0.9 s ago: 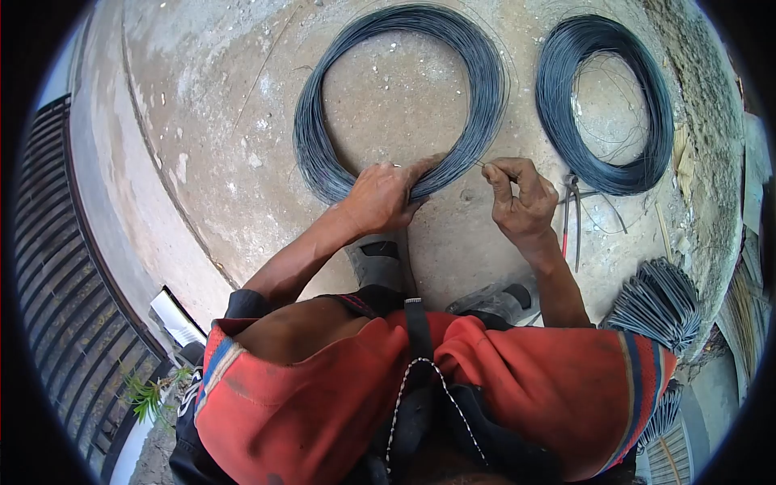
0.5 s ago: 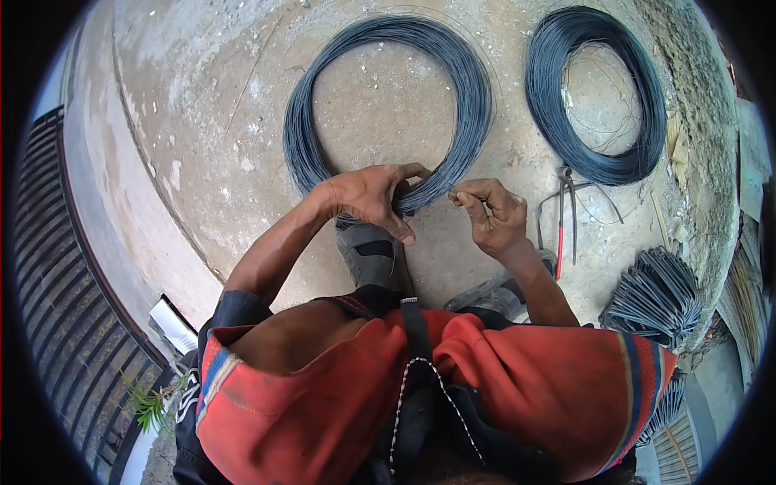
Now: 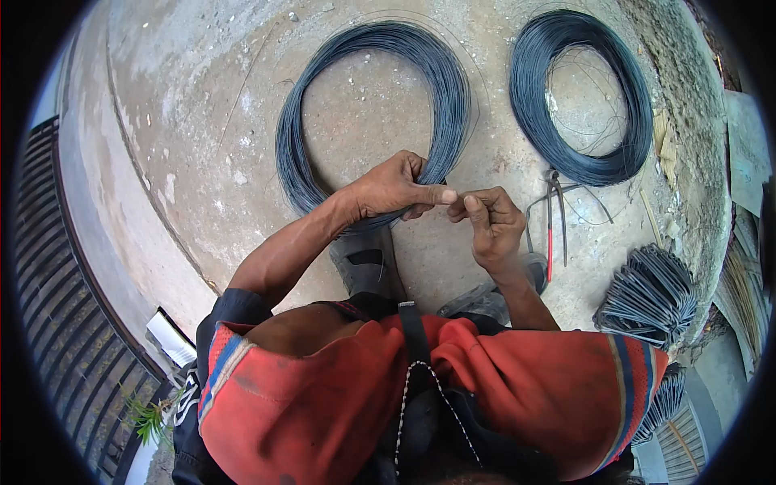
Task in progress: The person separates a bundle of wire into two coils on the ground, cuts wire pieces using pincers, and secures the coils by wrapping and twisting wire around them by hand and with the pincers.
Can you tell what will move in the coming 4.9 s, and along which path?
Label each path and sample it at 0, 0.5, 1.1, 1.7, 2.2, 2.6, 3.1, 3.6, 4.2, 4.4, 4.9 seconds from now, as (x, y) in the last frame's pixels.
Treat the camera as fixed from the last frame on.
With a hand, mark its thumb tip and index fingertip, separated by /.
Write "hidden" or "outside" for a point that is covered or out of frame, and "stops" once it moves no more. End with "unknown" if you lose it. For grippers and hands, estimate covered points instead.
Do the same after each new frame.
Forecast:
large coil of dark wire: (373, 125) (379, 118) (374, 127) (382, 121) (375, 121) (368, 119) (369, 118) (381, 113) (383, 113) (389, 96) (391, 101)
thin tie wire strand: (453, 202) (469, 183) (482, 180) (473, 177) (468, 177) (480, 179) (479, 173) (487, 161) (479, 161) (441, 188) (454, 201)
left hand: (454, 201)/(434, 202) (470, 178)/(445, 190) (456, 194)/(435, 202) (467, 177)/(440, 187) (464, 178)/(446, 177) (471, 177)/(455, 180) (468, 175)/(454, 176) (475, 149)/(456, 173) (484, 136)/(463, 158) (498, 94)/(483, 114) (490, 136)/(463, 121)
right hand: (471, 199)/(467, 202) (482, 197)/(478, 179) (511, 156)/(513, 154) (473, 190)/(471, 186) (479, 176)/(474, 180) (492, 183)/(489, 185) (492, 167)/(488, 187) (506, 167)/(501, 183) (487, 174)/(481, 166) (446, 198)/(443, 187) (514, 152)/(540, 117)

